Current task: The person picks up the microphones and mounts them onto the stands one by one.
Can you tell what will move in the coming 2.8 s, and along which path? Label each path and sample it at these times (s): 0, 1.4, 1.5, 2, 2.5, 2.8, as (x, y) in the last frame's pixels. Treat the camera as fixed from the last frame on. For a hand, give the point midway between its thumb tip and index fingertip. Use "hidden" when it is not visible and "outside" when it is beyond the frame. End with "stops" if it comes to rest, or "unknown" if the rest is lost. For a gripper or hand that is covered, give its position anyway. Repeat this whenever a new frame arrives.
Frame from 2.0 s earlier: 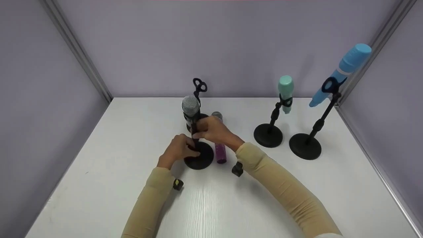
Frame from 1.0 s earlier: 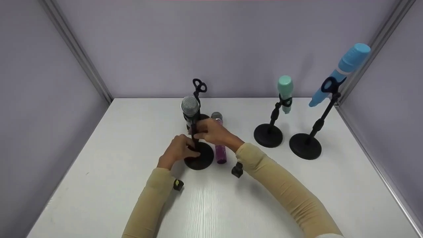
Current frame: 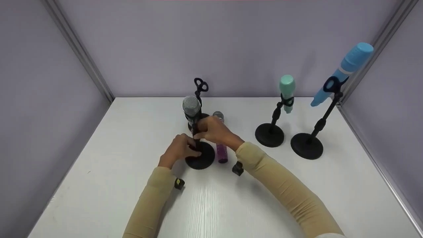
black stand with silver microphone: (196, 135) (196, 135) (196, 135) (196, 135) (194, 134) (184, 131)
left hand: (198, 152) (199, 152) (199, 153) (199, 152) (196, 150) (188, 147)
right hand: (195, 136) (195, 135) (195, 135) (195, 135) (202, 125) (211, 123)

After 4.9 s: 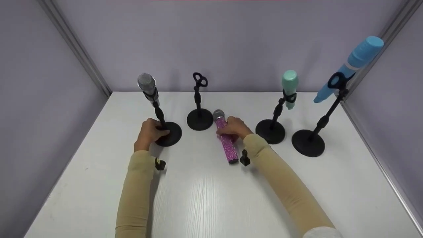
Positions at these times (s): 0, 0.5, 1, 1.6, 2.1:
pink glitter microphone: (226, 137) (232, 131) (235, 124) stops
left hand: (165, 130) (165, 129) (171, 130) (190, 118) (196, 114)
right hand: (222, 132) (226, 123) (228, 116) (230, 117) (231, 118)

